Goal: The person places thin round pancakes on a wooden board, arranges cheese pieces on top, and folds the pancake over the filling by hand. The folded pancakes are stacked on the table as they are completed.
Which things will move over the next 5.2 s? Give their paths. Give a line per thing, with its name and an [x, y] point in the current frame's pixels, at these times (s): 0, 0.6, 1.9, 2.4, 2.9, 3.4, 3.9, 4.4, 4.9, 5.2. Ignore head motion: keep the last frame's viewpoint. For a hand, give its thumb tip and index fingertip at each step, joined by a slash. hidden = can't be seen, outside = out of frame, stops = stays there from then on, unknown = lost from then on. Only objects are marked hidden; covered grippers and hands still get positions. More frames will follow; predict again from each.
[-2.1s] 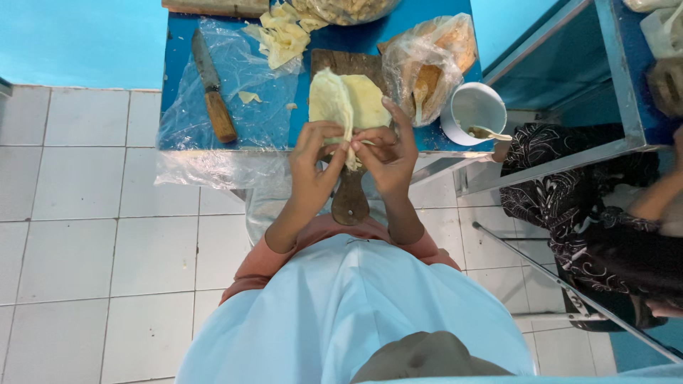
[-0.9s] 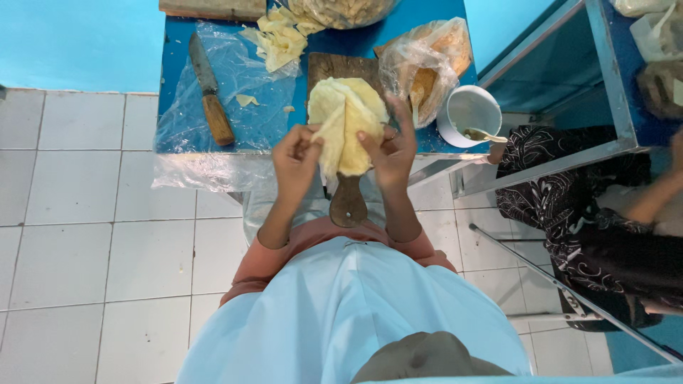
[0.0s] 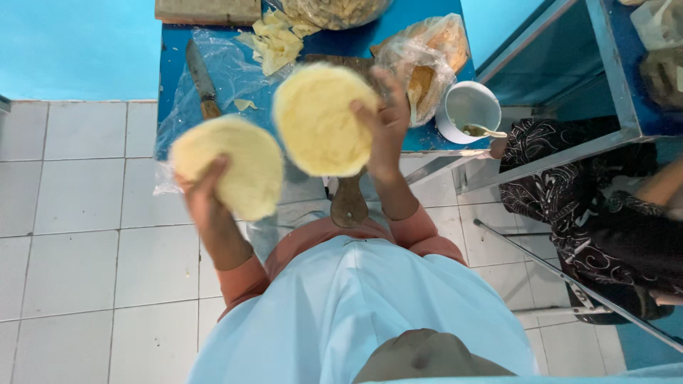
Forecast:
round yellow pancake stack: [323, 119] [249, 89] stops
thin round pancake: [229, 165] [174, 167] [343, 145] [344, 147] [343, 145] [343, 149] [336, 166] [332, 161] [302, 145] [261, 106]
thin round pancake: hidden hidden hidden hidden hidden hidden hidden hidden [367, 142] [413, 140]
thin round pancake: hidden hidden hidden hidden hidden hidden hidden hidden [361, 144] [413, 140]
left hand: [225, 160]/[200, 142] [169, 164]/[144, 153] [351, 153]/[341, 144] [353, 157]/[346, 149] [351, 161]/[344, 158] [343, 165]/[342, 158] [343, 164]/[329, 156] [339, 155]/[324, 144] [278, 133]/[259, 116] [257, 97]/[248, 81]
right hand: [351, 106]/[377, 66] [291, 83]/[295, 26] [357, 154]/[373, 114] [362, 149]/[378, 109] [357, 161]/[366, 111] [353, 159]/[375, 113] [349, 164]/[366, 128] [350, 163]/[373, 112] [388, 139]/[410, 97] [419, 133]/[438, 97]

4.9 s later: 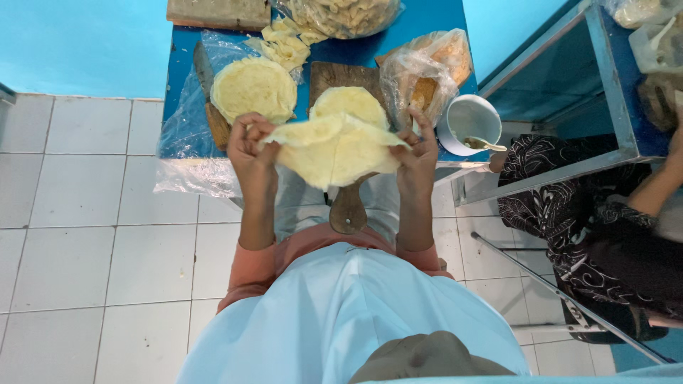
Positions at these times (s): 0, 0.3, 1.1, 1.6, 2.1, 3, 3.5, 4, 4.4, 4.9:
thin round pancake: [304, 149] [266, 109] [271, 91] stops
thin round pancake: [368, 149] [414, 150] [351, 135] [352, 139] [356, 154] [357, 154] [358, 155] [356, 161] [364, 162] [380, 143]
thin round pancake: [363, 151] [414, 150] [345, 137] [348, 141] [350, 157] [348, 158] [349, 161] [342, 168] [350, 170] [316, 151]
left hand: [281, 137]/[263, 120] [262, 100]/[254, 84] [326, 122]/[332, 127] [344, 149]/[345, 136] [342, 155]/[343, 151] [338, 156]/[330, 133] [333, 148]/[321, 154] [333, 152]/[321, 152] [354, 166]/[343, 158] [306, 139]/[296, 153]
right hand: [389, 147]/[413, 107] [420, 144]/[440, 109] [382, 157]/[377, 143] [355, 162]/[374, 129] [372, 147]/[394, 117] [376, 143]/[406, 112] [385, 141]/[402, 122] [369, 150]/[395, 119] [373, 153]/[390, 131] [412, 137]/[432, 120]

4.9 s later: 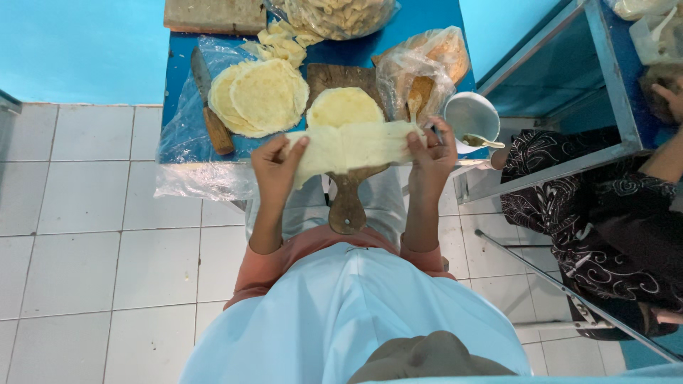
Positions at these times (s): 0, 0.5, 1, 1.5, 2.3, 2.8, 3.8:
thin round pancake: [379, 143] [356, 137] [261, 93] stops
thin round pancake: [315, 153] [263, 168] [322, 175] [349, 125] [349, 125] [346, 123] [344, 150]
left hand: [305, 140]/[295, 155] [259, 143]/[260, 145] [323, 165]/[320, 164] [339, 116]/[330, 99] [331, 113]/[333, 99] [344, 160]/[343, 152] [337, 125]/[338, 121]
right hand: [411, 136]/[430, 118] [365, 106]/[374, 75] [340, 184]/[334, 130] [366, 110]/[375, 68] [358, 154]/[361, 130] [359, 159]/[358, 128] [358, 143]/[376, 98]

